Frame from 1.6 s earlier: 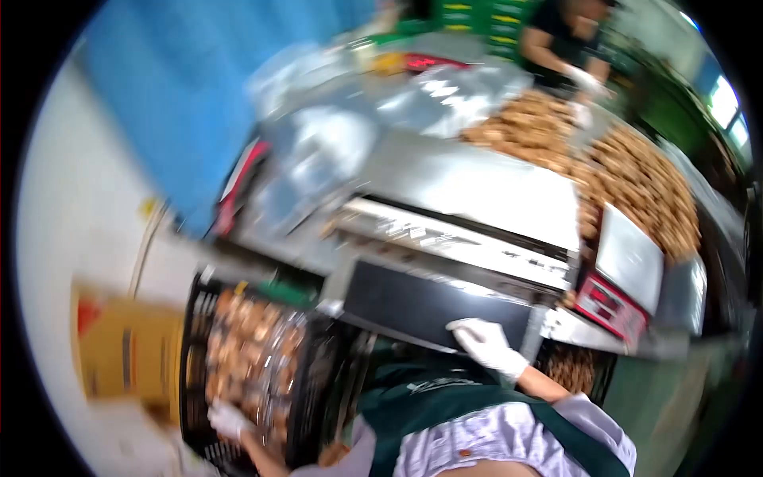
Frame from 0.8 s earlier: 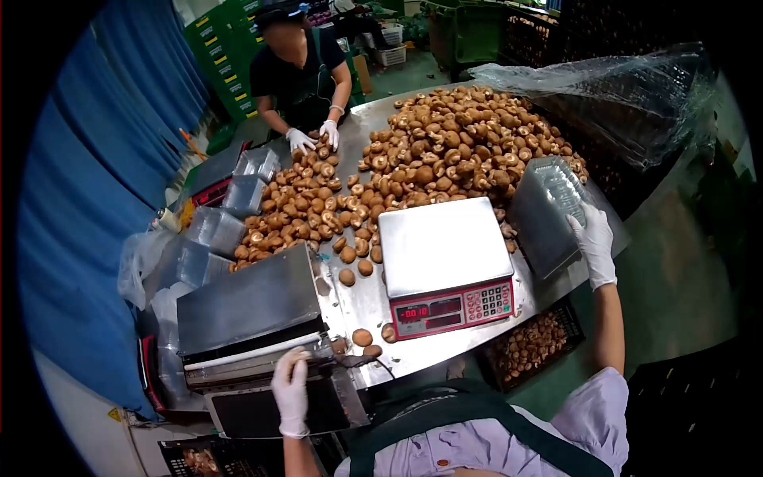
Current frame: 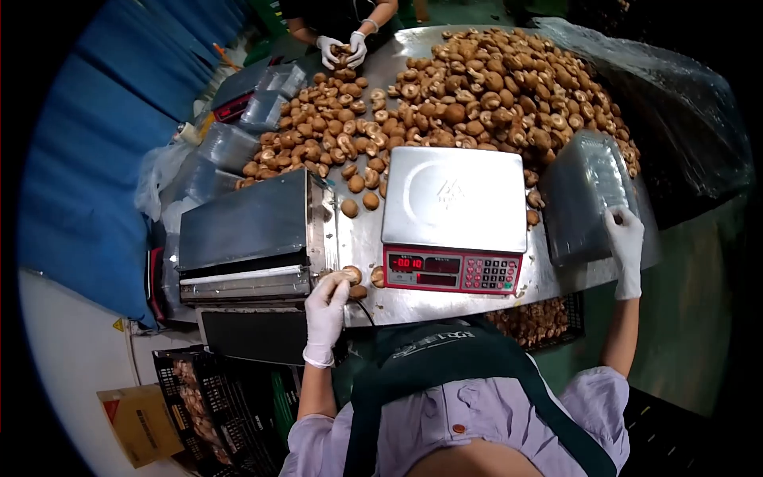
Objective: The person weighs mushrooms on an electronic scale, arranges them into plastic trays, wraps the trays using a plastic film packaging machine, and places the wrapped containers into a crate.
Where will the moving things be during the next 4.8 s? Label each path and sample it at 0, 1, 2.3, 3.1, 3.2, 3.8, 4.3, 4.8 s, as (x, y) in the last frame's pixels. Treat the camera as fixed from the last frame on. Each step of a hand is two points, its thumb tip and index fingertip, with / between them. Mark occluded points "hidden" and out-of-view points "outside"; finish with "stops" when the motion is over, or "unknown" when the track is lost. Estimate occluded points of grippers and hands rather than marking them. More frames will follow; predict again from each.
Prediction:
clear plastic tray: (606, 191) (455, 220) stops
handful of brown mushrooms: hidden (372, 171) (361, 161) (348, 169) (349, 171) (356, 170) (428, 171) (445, 203)
left hand: (345, 282)/(349, 279) (343, 235)/(345, 231) (334, 179)/(351, 173) (316, 173)/(344, 164) (318, 175)/(343, 167) (332, 164)/(353, 162) (416, 160)/(419, 156) (419, 193)/(408, 173)
right hand: (606, 212)/(607, 214) (517, 219)/(516, 208) (362, 149)/(375, 129) (319, 150)/(337, 153) (322, 152)/(337, 150) (331, 151)/(340, 146) (422, 150)/(422, 145) (459, 218)/(456, 182)

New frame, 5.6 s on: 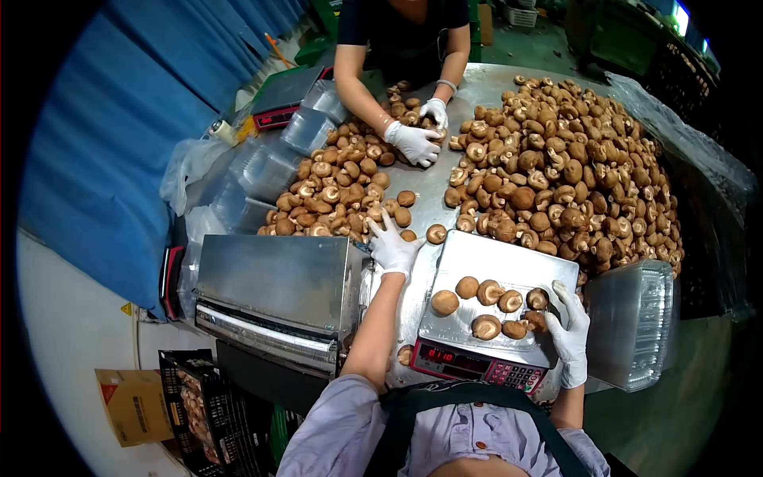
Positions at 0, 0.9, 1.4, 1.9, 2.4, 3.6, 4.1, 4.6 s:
handful of brown mushrooms: (495, 308) (495, 308) (495, 308) (495, 308) (495, 308) (503, 324) (513, 331) (513, 331)
small handful of brown mushrooms: (391, 221) (392, 210) (390, 216) (437, 252) (470, 305) stops
left hand: (423, 241)/(380, 209) (416, 220)/(391, 200) (406, 226)/(392, 210) (455, 262)/(438, 235) (480, 333)/(482, 287) (477, 315)/(473, 286) (463, 279)/(457, 257) (436, 238)/(439, 224)
right hand: (547, 316)/(555, 287) (546, 321)/(552, 297) (558, 328)/(564, 309) (558, 336)/(567, 318) (554, 336)/(562, 319) (516, 330)/(530, 308) (529, 331)/(543, 309) (553, 324)/(559, 308)

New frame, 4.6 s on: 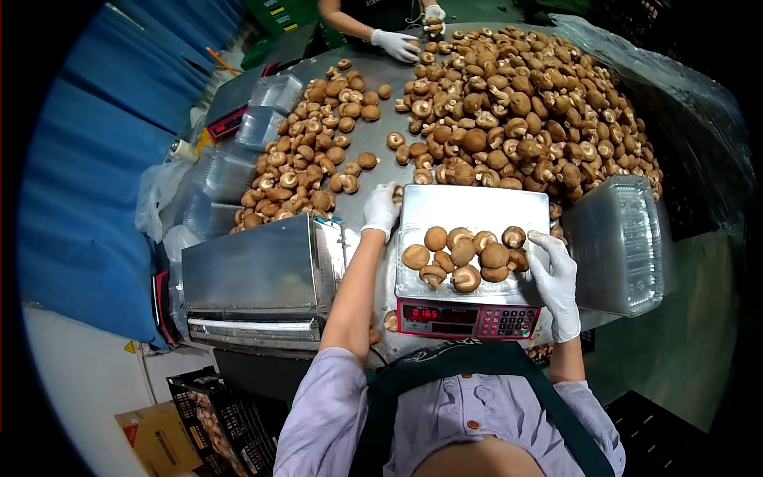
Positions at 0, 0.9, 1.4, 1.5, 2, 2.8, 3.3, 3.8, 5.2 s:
clear plastic tray: (467, 260) (467, 260) (467, 260) (467, 260) (467, 260) (402, 275) (246, 273) (225, 288) (225, 288)
handful of brown mushrooms: (477, 256) (477, 256) (477, 256) (477, 256) (477, 256) (404, 287) (244, 277) (230, 285) (230, 285)
small handful of brown mushrooms: (441, 258) (441, 258) (441, 258) (441, 258) (441, 258) (372, 275) (231, 276) (212, 291) (212, 291)
brown mushroom: (397, 194) (416, 260) (408, 259) (406, 262) (415, 267) (349, 275) (220, 280) (208, 289) (208, 289)
sheet of clear plastic film: hidden hidden hidden hidden hidden hidden (263, 313) (250, 321) (247, 271)
left hand: (397, 199)/(398, 185) (424, 269)/(418, 251) (434, 291)/(415, 271) (431, 292)/(409, 270) (364, 259)/(360, 252) (329, 267)/(334, 257) (214, 272)/(219, 266) (198, 329)/(199, 323) (203, 260)/(208, 249)
right hand: (529, 257)/(532, 239) (471, 299)/(481, 265) (409, 260)/(409, 234) (405, 256)/(403, 229) (558, 235)/(559, 220) (482, 280)/(481, 285) (280, 276)/(289, 273) (287, 331)/(278, 318) (266, 272)/(279, 270)

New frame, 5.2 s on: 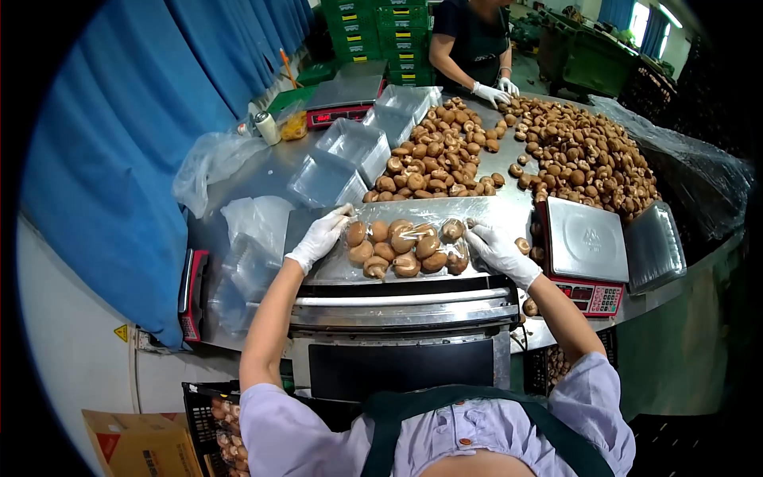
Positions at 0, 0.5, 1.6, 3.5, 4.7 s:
clear plastic tray: (407, 248) (403, 248) (432, 402) (355, 408) (248, 422)
handful of brown mushrooms: (415, 246) (413, 245) (438, 401) (337, 429) hidden
small handful of brown mushrooms: (379, 252) (378, 250) (403, 413) (346, 458) hidden
brown mushroom: (360, 253) (360, 252) (384, 418) hidden hidden
sheet of clear plastic film: (407, 244) (403, 252) (425, 386) (358, 404) (248, 422)
left hand: (346, 222)/(353, 212) (343, 240)/(344, 252) (356, 414)/(351, 417) (298, 444)/(315, 438) outside
right hand: (468, 236)/(471, 239) (461, 235)/(470, 244) (502, 380)/(503, 378) (414, 391)/(409, 388) (425, 387)/(419, 382)

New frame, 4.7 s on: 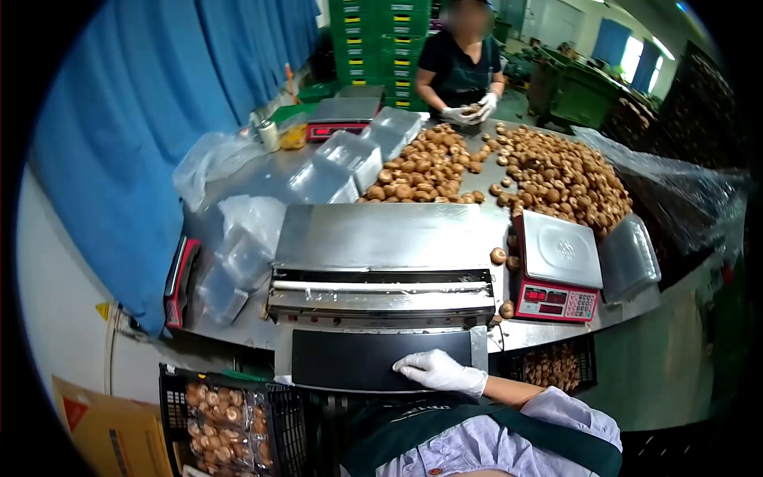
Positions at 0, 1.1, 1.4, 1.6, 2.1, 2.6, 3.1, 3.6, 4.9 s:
clear plastic tray: hidden (634, 247) (634, 246) (642, 238) (549, 264) stops
few brown mushrooms: hidden hidden hidden hidden hidden (589, 189) (592, 176) (589, 166) (621, 240)
left hand: (183, 466)/(185, 469) (532, 293)/(532, 291) (533, 292)/(531, 291) (536, 287)/(533, 286) (527, 281)/(526, 282) (539, 259)/(538, 258) stops
right hand: (403, 370)/(397, 367) (639, 258)/(638, 260) (641, 258)/(640, 261) (657, 244)/(658, 242) (587, 278)/(587, 273) (586, 191)/(587, 189) (592, 181)/(593, 175) (584, 172)/(585, 166) (619, 249)/(616, 230)

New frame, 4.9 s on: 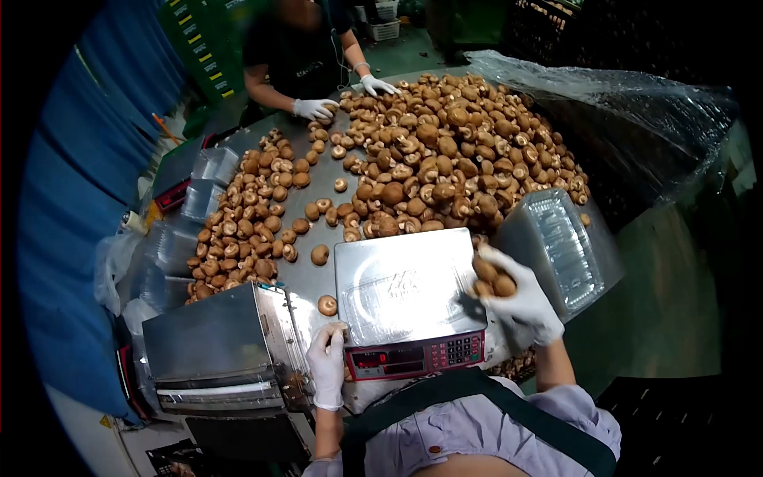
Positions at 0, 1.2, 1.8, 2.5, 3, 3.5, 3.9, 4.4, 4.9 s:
brown mushroom: hidden (447, 178) (532, 347) hidden hidden hidden hidden hidden hidden
bunch of brown mushrooms: hidden hidden hidden hidden (233, 208) (210, 208) (225, 227) (266, 246) (285, 250)
left hand: (338, 332)/(341, 328) (331, 338)/(335, 336) (328, 331)/(332, 328) (307, 331)/(310, 321) (289, 296)/(303, 293) (260, 273)/(282, 263) (264, 276)/(277, 268) (267, 280)/(279, 267) (274, 281)/(292, 276)
right hand: (485, 300)/(483, 258) (451, 195)/(447, 186) (528, 363)/(524, 344) (455, 320)/(452, 300) (342, 255)/(346, 247) (211, 204)/(221, 196) (223, 230)/(226, 220) (252, 243)/(251, 238) (255, 203)/(267, 186)

